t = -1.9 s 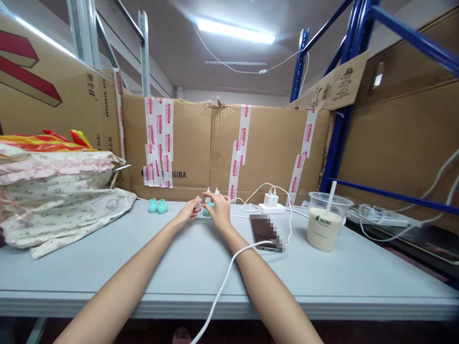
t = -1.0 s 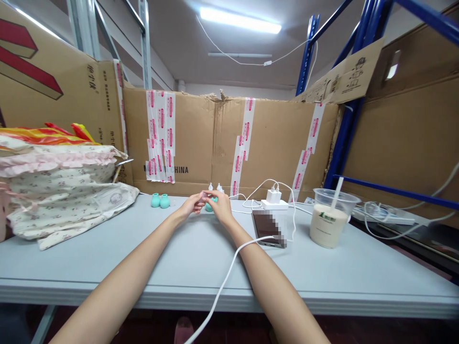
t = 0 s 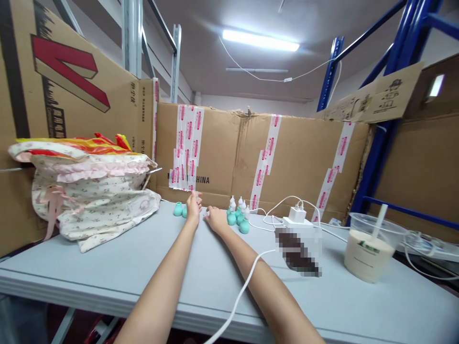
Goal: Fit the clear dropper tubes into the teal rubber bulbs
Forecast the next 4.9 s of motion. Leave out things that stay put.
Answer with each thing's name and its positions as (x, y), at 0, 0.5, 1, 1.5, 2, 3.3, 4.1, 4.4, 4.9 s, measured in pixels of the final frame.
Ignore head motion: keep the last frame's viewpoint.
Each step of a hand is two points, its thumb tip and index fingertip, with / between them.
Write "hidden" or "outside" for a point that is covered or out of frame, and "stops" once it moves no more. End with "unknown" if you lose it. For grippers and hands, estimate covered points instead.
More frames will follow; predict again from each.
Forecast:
teal rubber bulb: (178, 209) (178, 209) (178, 209) (178, 209) (178, 209) (178, 208) (207, 198) (236, 218) (239, 217)
clear dropper tube: (198, 197) (223, 204) (236, 212) (238, 211) (243, 219) (249, 213) (250, 216) (248, 215) (247, 219)
small clear dropper cap: (206, 212) (239, 203) (244, 212) (245, 212) (249, 220) hidden hidden hidden hidden
left hand: (194, 188)/(201, 195) (225, 200)/(225, 207) (239, 218)/(235, 215) (240, 213)/(241, 213) (244, 222)/(246, 222) (174, 208)/(170, 200) (209, 202)/(209, 195) (245, 222)/(243, 218) (244, 220)/(241, 217)
right hand: (206, 217)/(208, 211) (238, 203)/(240, 203) (243, 212)/(242, 210) (245, 210)/(244, 210) (247, 217)/(249, 222) (254, 210)/(250, 211) (251, 212)/(248, 210) (251, 213)/(247, 213) (248, 219)/(244, 220)

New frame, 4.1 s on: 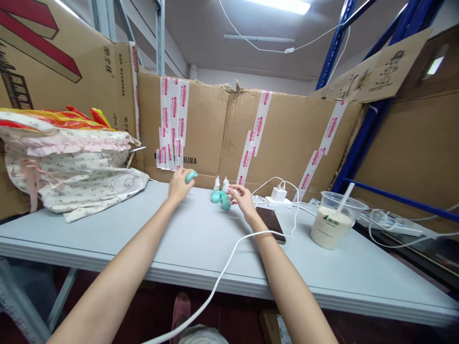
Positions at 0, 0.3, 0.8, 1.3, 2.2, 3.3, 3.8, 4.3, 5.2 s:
teal rubber bulb: (191, 177) (218, 195) (220, 194) (222, 198) (222, 194) (227, 194) (224, 197) (208, 193) (215, 203)
clear dropper tube: (229, 193) (227, 192) (226, 195) (226, 198) (226, 188) (228, 184) (225, 186) (209, 182) (215, 192)
assembled dropper with teal bulb: (226, 201) (226, 201) (226, 201) (226, 201) (226, 201) (226, 201) (226, 201) (226, 201) (238, 205)
left hand: (192, 180)/(193, 174) (224, 198)/(224, 196) (223, 197)/(222, 195) (226, 202)/(223, 199) (227, 201)/(227, 189) unknown
right hand: (229, 189)/(228, 188) (229, 190)/(228, 190) (226, 195)/(224, 197) (225, 200)/(224, 203) (223, 198)/(222, 197) (224, 194)/(225, 189) (222, 198)/(224, 194) (235, 188)/(234, 185) (239, 203)/(243, 201)

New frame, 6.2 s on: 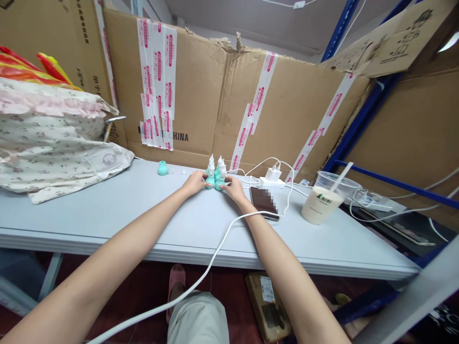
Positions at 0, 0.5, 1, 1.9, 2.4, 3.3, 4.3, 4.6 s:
left hand: (212, 186)/(210, 183) (212, 186)/(210, 181) (213, 186)/(209, 182) (214, 186)/(209, 178) (214, 185)/(208, 177) (200, 172)/(200, 170) (206, 179)/(205, 177) (181, 165)/(182, 158)
right hand: (220, 186)/(220, 180) (218, 191)/(221, 181) (217, 188)/(223, 182) (216, 190)/(223, 182) (217, 190)/(222, 182) (217, 190)/(222, 182) (218, 190)/(223, 182) (225, 193)/(230, 182)

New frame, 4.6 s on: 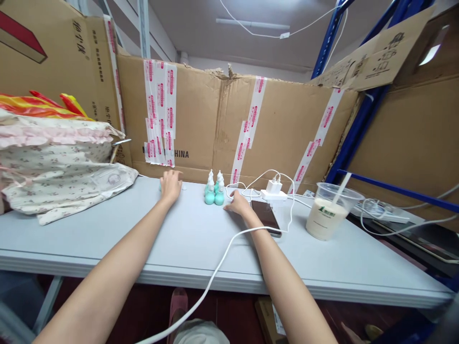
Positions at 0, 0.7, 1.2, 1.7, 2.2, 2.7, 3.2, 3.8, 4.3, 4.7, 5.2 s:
clear dropper tube: (174, 188) (174, 188) (174, 188) (165, 168) (154, 165) (181, 164) (213, 181) stops
left hand: (181, 181)/(181, 175) (159, 177)/(157, 174) (164, 178)/(160, 172) (160, 170)/(160, 161) (153, 161)/(151, 158) (178, 162)/(177, 158) (215, 187)/(214, 181) (215, 189)/(213, 181) (212, 184)/(217, 180) (213, 183)/(216, 181) (212, 179)/(214, 176)
right hand: (224, 208)/(229, 196) (228, 188)/(227, 187) (202, 196)/(199, 193) (181, 185)/(179, 182) (174, 185)/(173, 186) (187, 169)/(183, 168) (216, 180)/(213, 181) (217, 181)/(215, 179) stops

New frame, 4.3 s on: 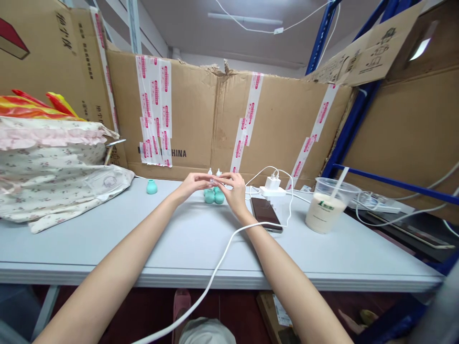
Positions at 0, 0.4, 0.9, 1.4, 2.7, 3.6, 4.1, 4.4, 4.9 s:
clear dropper tube: (213, 182) (215, 182) (215, 180) (216, 181) (216, 183) (213, 176) (160, 160) (156, 163) (207, 174)
small clear dropper cap: (181, 187) (181, 187) (181, 187) (181, 187) (181, 187) (181, 187) (181, 187) (194, 182) (220, 170)
left hand: (214, 183)/(217, 179) (214, 182)/(217, 179) (213, 178)/(215, 175) (214, 179)/(218, 181) (214, 183)/(217, 180) (213, 172)/(215, 170) (156, 157)/(153, 153) (162, 157)/(154, 159) (205, 176)/(209, 166)
right hand: (216, 182)/(213, 177) (215, 183)/(213, 177) (218, 182)/(215, 175) (219, 181)/(215, 176) (218, 184)/(213, 178) (217, 180)/(216, 176) (181, 187)/(179, 179) (183, 182)/(182, 184) (221, 168)/(222, 167)

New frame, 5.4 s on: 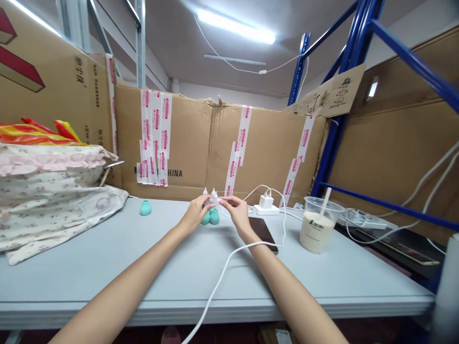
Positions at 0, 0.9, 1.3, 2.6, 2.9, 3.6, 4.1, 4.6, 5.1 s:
teal rubber bulb: (146, 208) (146, 208) (146, 208) (146, 208) (146, 208) (146, 208) (146, 205) (205, 200) (211, 208)
clear dropper tube: (212, 201) (218, 207) (219, 209) (216, 207) (216, 209) (218, 210) (230, 202) (223, 201) (225, 207)
small clear dropper cap: (219, 201) (224, 209) (225, 211) (223, 209) (223, 210) hidden hidden hidden hidden
left hand: (214, 204)/(216, 201) (217, 210)/(222, 207) (215, 212)/(221, 209) (217, 210)/(213, 195) (216, 210)/(214, 202) (221, 217)/(221, 204) (152, 195)/(142, 202) (209, 199)/(208, 199) (218, 211)/(215, 208)
right hand: (220, 200)/(220, 199) (222, 208)/(224, 213) (221, 210)/(225, 215) (224, 205)/(221, 202) (222, 207)/(220, 204) (218, 209)/(219, 206) (235, 197)/(236, 196) (229, 200)/(228, 197) (223, 206)/(221, 204)

